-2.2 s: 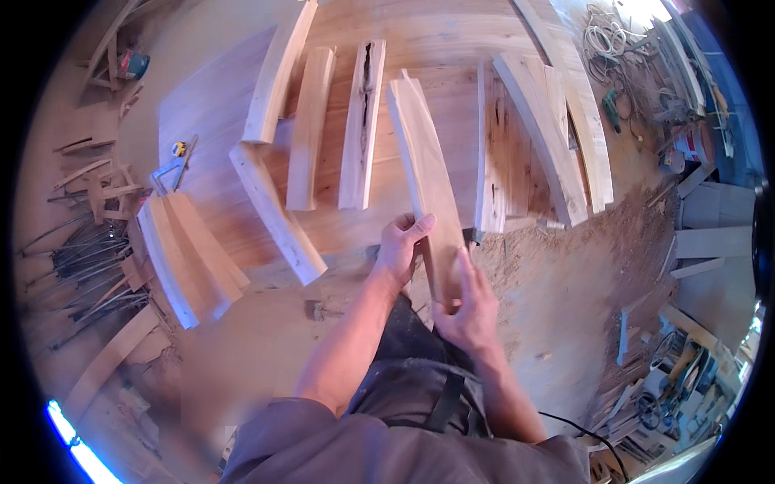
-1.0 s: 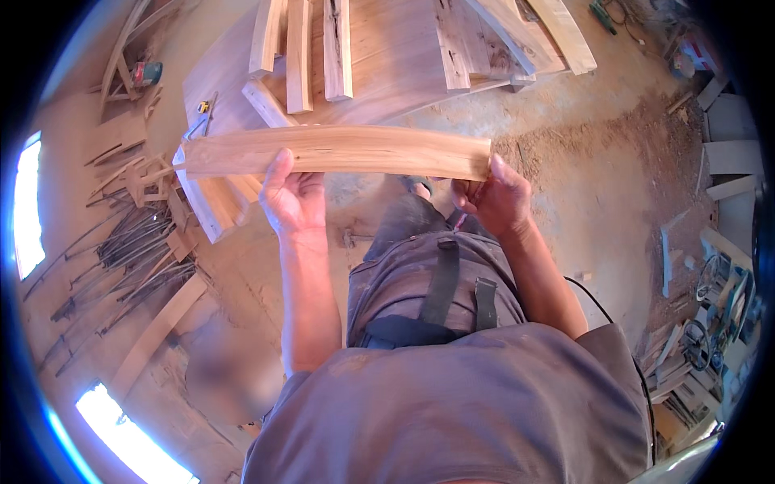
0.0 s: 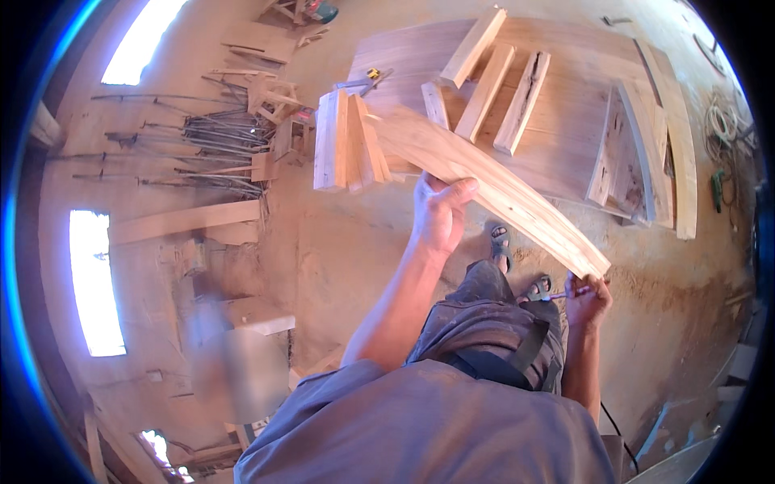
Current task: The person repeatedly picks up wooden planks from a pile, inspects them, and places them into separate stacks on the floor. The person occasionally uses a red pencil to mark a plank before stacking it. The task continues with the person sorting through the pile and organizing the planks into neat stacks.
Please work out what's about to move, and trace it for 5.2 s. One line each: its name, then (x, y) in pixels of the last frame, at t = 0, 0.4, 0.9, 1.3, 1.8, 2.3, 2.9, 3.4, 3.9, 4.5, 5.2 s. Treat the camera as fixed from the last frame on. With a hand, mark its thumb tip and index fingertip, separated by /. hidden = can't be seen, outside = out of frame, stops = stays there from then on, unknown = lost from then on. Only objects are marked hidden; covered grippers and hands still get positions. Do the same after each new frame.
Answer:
curved wooden plank with tenon: (496, 188) (516, 208) (509, 222) (501, 215) (508, 162) (557, 128) (570, 104) stops
wooden plank with long dark crack: (522, 103) (522, 103) (522, 103) (522, 103) (522, 103) (522, 103) (528, 94) (537, 74) stops
red pencil: (553, 296) (564, 310) (565, 318) hidden hidden hidden (591, 181) (591, 181) (592, 181) (592, 181) (568, 179)
left hand: (471, 186)/(461, 155) (453, 167)/(444, 142) (429, 175)/(440, 147) (424, 160)/(435, 143) (521, 165)/(526, 167) (531, 150)/(515, 137) (519, 145)/(502, 131) (530, 99)/(513, 79) (491, 109)/(477, 103) (471, 109)/(504, 122) (476, 108)/(501, 115)
right hand: (595, 280)/(591, 283) (597, 297)/(593, 281) (584, 308)/(589, 285) (567, 322)/(587, 294) (511, 283)/(540, 265) (553, 195)/(563, 197) (566, 156)/(585, 148) stops

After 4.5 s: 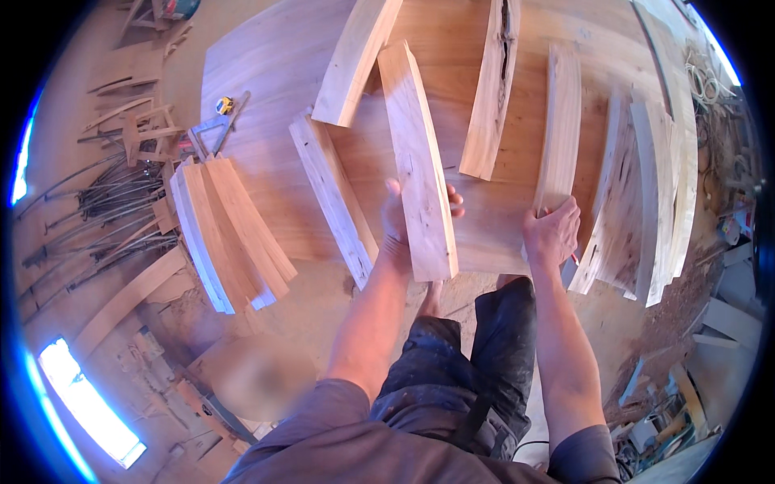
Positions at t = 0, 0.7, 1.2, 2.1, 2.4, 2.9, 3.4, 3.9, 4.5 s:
smooth pale wooden plank: (419, 161) (419, 177) (477, 159) (493, 160) (435, 98) (419, 110) stops
wooden plank with dark knots: (356, 54) (356, 54) (356, 54) (356, 54) (356, 54) (356, 54) (375, 17) (386, 73) (411, 88)
red pencil: (575, 259) (547, 287) (519, 312) hidden hidden hidden hidden (582, 228) (578, 221)
left hand: (383, 178)/(441, 176) (392, 183)/(437, 177) (481, 213)/(481, 189) (504, 191)/(491, 180) (450, 133)/(409, 113) (374, 74)/(337, 45) (369, 80)/(323, 54) (360, 112)/(401, 113) (386, 132)/(410, 132)
right hand: (539, 213)/(565, 204) (539, 210)/(569, 198) (460, 300)/(509, 253) (516, 273)/(529, 246) (550, 185)/(578, 169) (546, 181)/(578, 162) (545, 181)/(579, 163) (547, 180)/(581, 163) (542, 177)/(575, 159)

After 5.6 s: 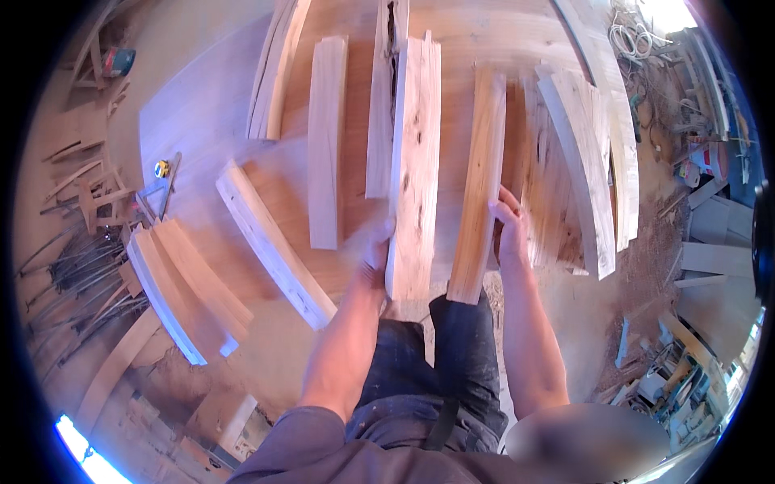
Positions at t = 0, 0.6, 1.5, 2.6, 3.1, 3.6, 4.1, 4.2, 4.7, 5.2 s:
wooden plank with dark knots: (415, 169) (423, 174) (435, 169) (431, 180) (421, 181) stops
left hand: (388, 219)/(421, 214) (399, 219)/(429, 215) (416, 264)/(383, 233) (411, 275)/(383, 247) (378, 276)/(409, 266) (382, 271)/(412, 263) (385, 272)/(411, 264) (385, 273)/(412, 266) (384, 272)/(411, 263) (388, 278)/(402, 267)
right hand: (493, 201)/(490, 182) (483, 205)/(481, 188) (457, 220)/(494, 208) stops

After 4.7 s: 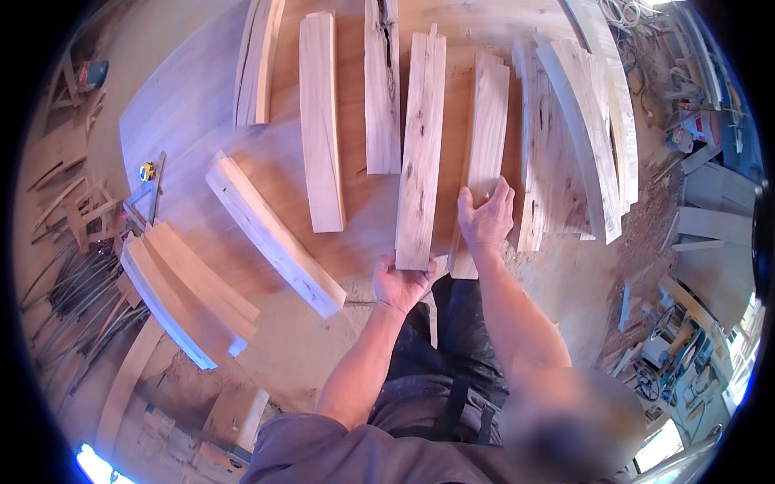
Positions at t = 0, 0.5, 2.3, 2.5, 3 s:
wooden plank with dark knots: (420, 150) (425, 153) (437, 155) stops
left hand: (390, 250)/(417, 239) (395, 257)/(408, 244) (435, 114)/(424, 127) (434, 115)/(421, 128) (320, 175)/(299, 162)

